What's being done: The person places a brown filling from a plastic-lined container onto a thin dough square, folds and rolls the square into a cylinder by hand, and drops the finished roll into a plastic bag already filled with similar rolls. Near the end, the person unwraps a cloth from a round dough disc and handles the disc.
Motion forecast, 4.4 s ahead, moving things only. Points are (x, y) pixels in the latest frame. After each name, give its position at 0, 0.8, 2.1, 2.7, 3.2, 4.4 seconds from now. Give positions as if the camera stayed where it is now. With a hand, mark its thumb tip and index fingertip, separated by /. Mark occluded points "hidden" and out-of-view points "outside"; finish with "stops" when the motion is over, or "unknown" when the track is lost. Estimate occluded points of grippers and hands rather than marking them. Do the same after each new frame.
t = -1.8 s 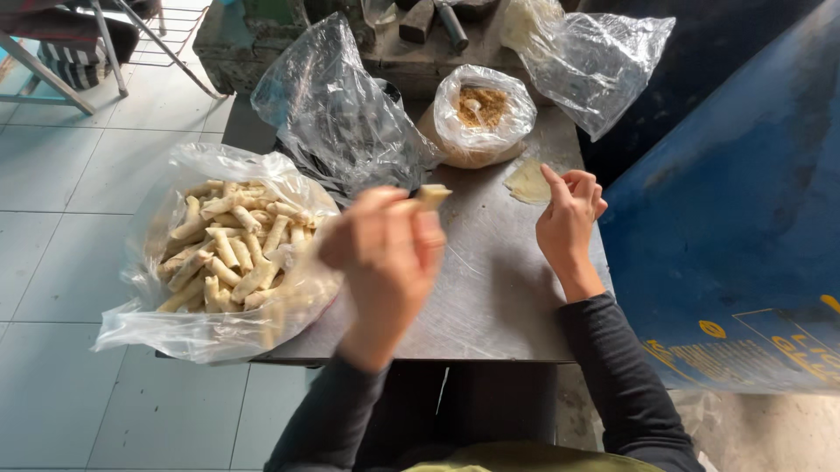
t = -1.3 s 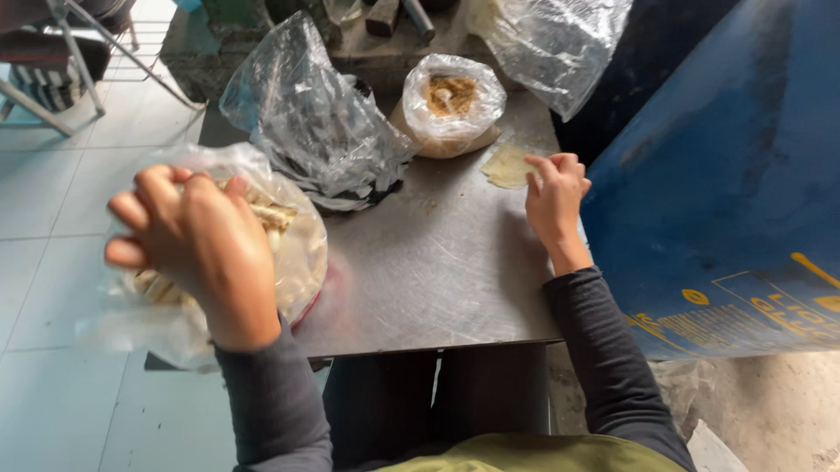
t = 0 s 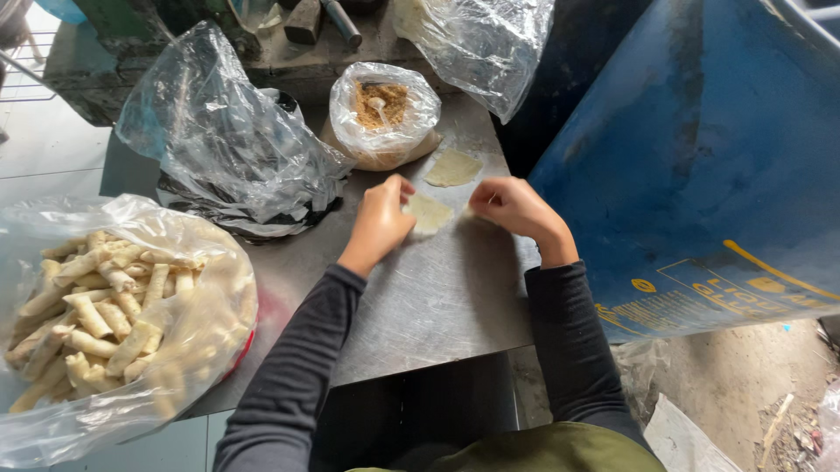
thin dough square: (427, 214) (421, 240) stops
small clear plastic spoon: (379, 108) (383, 106) (407, 100) (439, 198) (423, 238) hidden
left hand: (408, 209)/(409, 189) (406, 240)/(397, 218) (401, 239)/(392, 218) (396, 239)/(391, 218) (389, 239)/(388, 220) (410, 242)/(403, 225)
right hand: (476, 206)/(477, 202) (387, 119)/(390, 101) (432, 72)/(423, 79) (481, 182)/(470, 183) (463, 232)/(453, 230) (433, 203)/(438, 188)

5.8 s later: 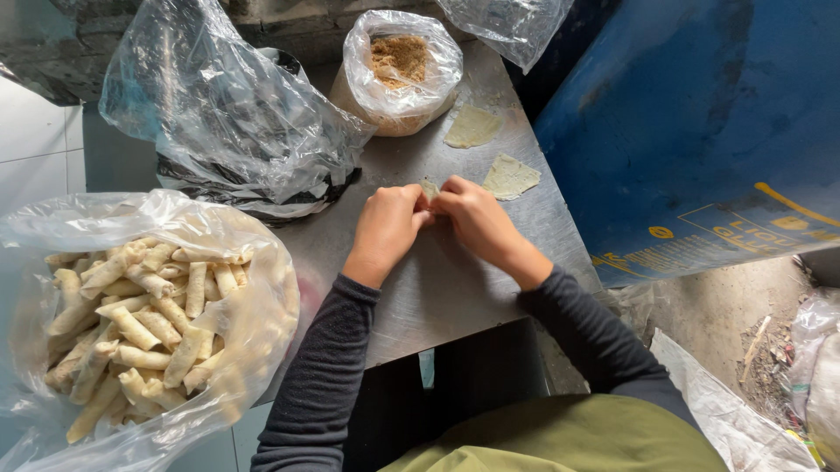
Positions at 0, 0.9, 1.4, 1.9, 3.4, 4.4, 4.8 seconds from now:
thin dough square: (511, 177) (511, 177) (511, 177) (511, 177) (511, 177) (441, 204) (442, 204)
left hand: (431, 214)/(422, 205) (423, 204)/(413, 203) (424, 197)/(414, 196) (420, 190)/(413, 188) (207, 316)/(196, 309) (422, 209)/(399, 200) (422, 210)/(401, 200)
right hand: (441, 212)/(434, 209) (430, 203)/(440, 193) (431, 193)/(439, 187) (436, 187)/(437, 183) (424, 169)/(427, 151) (422, 41)/(418, 48) (431, 25)/(425, 46)

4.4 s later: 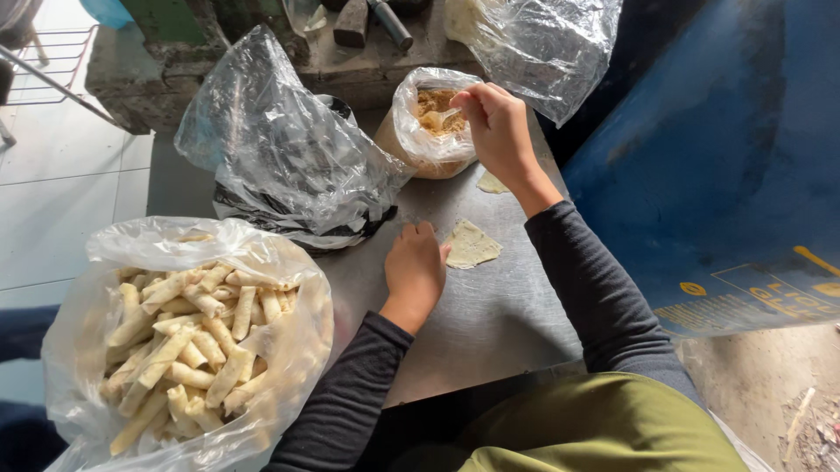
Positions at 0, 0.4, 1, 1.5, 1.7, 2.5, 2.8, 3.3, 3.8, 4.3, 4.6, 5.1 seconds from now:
small clear plastic spoon: (446, 115) (451, 111) (485, 130) (473, 238) (472, 249) (460, 96) (453, 102) (440, 111) (428, 120) stops
left hand: (450, 248)/(429, 238) (450, 249)/(430, 238) (440, 237)/(433, 232) (436, 240)/(428, 233) (435, 241)/(428, 231) (445, 240)/(446, 232) (457, 248)/(450, 235) (458, 248)/(452, 233) (457, 251)/(454, 237) (456, 249)/(449, 245) (455, 243)/(448, 232) (455, 238)/(449, 237)
right hand: (464, 95)/(459, 101) (473, 81)/(465, 98) (536, 108)/(516, 124) (516, 230)/(500, 233) (516, 255)/(501, 252) (484, 118)/(477, 99) (488, 203)/(498, 187) (482, 245)/(489, 238) (473, 259)/(464, 248) (465, 264)/(462, 252) (457, 243)/(467, 238) (463, 244)/(468, 239)

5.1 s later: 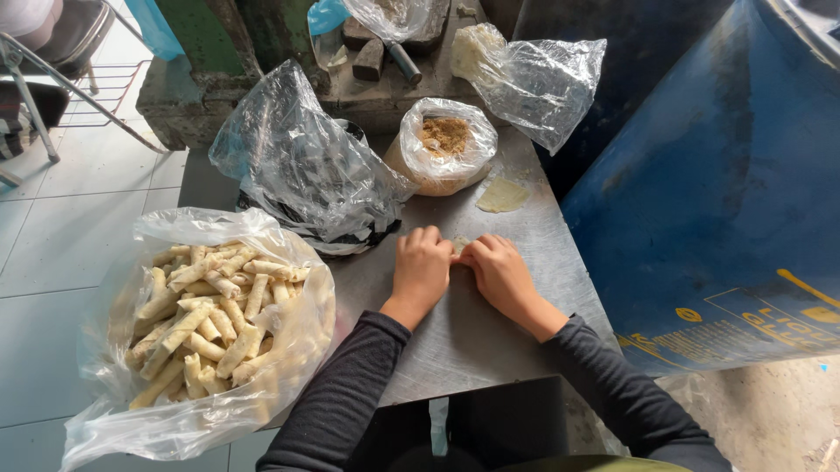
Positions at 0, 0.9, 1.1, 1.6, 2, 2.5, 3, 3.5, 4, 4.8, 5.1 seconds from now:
thin dough square: (458, 252) (458, 248) (459, 250) (458, 236) (466, 228) hidden hidden hidden hidden hidden hidden
thin dough square: (501, 195) (501, 195) (501, 195) (501, 195) (489, 197) (504, 189) (475, 254) (475, 246) (464, 246) stops
small clear plastic spoon: (432, 144) (432, 144) (432, 144) (432, 144) (432, 144) (432, 144) (432, 144) (433, 142) (451, 132) (458, 140) (457, 140)
left hand: (455, 255)/(450, 254) (452, 252)/(450, 247) (454, 252)/(449, 251) (456, 222)/(447, 221) (470, 229)/(452, 227) (246, 290)/(208, 281) (456, 275)/(433, 265) (471, 262)/(451, 253) (448, 251)/(443, 246) (440, 253)/(436, 246) (438, 253)/(435, 247)
right hand: (463, 260)/(467, 256) (467, 256)/(470, 249) (467, 250)/(471, 246) (492, 203)/(496, 199) (488, 204)/(489, 202) (509, 177)/(511, 175) (483, 175)/(487, 161) (437, 147)/(434, 137) (459, 116)/(458, 112) (487, 119)/(474, 124) (490, 122)/(478, 125)

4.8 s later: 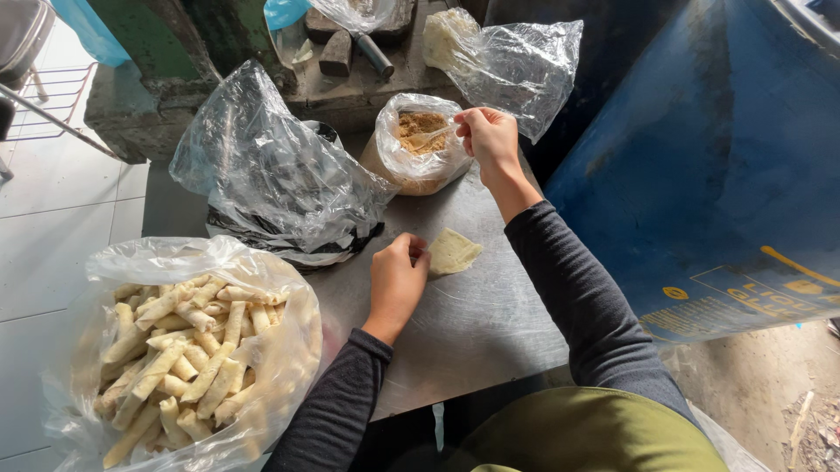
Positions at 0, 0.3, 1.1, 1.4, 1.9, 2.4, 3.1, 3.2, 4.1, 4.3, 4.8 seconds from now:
small clear plastic spoon: (436, 132) (436, 132) (461, 249) (462, 257) (457, 128) hidden hidden hidden hidden hidden hidden
left hand: (426, 252)/(422, 245) (425, 252)/(421, 246) (424, 254)/(420, 245) (425, 251)/(419, 242) (435, 253)/(435, 244) (446, 260)/(440, 251) (446, 260)/(440, 259) (443, 248)/(437, 250) (442, 241)/(432, 237) (441, 258)/(436, 251) (440, 250)/(434, 243)
right hand: (465, 110)/(451, 116) (468, 112)/(456, 116) (499, 239)/(488, 239) (508, 264)/(495, 260) (487, 151)/(478, 137) (474, 253)/(484, 246) (455, 272)/(450, 258) (454, 259)/(455, 256) (447, 243)/(456, 237) (455, 256)/(456, 245) (456, 251)/(456, 240)

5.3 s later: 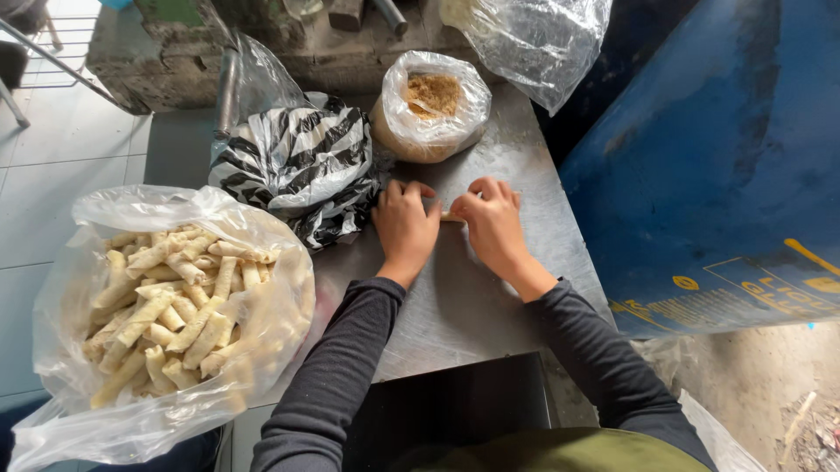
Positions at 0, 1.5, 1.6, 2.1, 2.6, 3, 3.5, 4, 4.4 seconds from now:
black-and-white striped plastic bag: (294, 160) (297, 157) (300, 156) (375, 137) (367, 176) (351, 176) (342, 210) (338, 179) (344, 214)
left hand: (437, 205)/(426, 199) (460, 210)/(455, 199) (455, 211)/(452, 199) (419, 187)/(435, 177) (366, 197)/(385, 175) (379, 255)/(355, 223) (320, 332)/(247, 323) (344, 243)/(295, 183) (253, 255)/(217, 238)
right hand: (464, 212)/(454, 212) (332, 176)/(302, 160) (333, 139)/(327, 125) (392, 85)/(378, 70) (463, 199)/(449, 173) (401, 282)/(372, 275) (457, 203)/(474, 178) (421, 243)/(393, 247) (389, 240)/(379, 230)

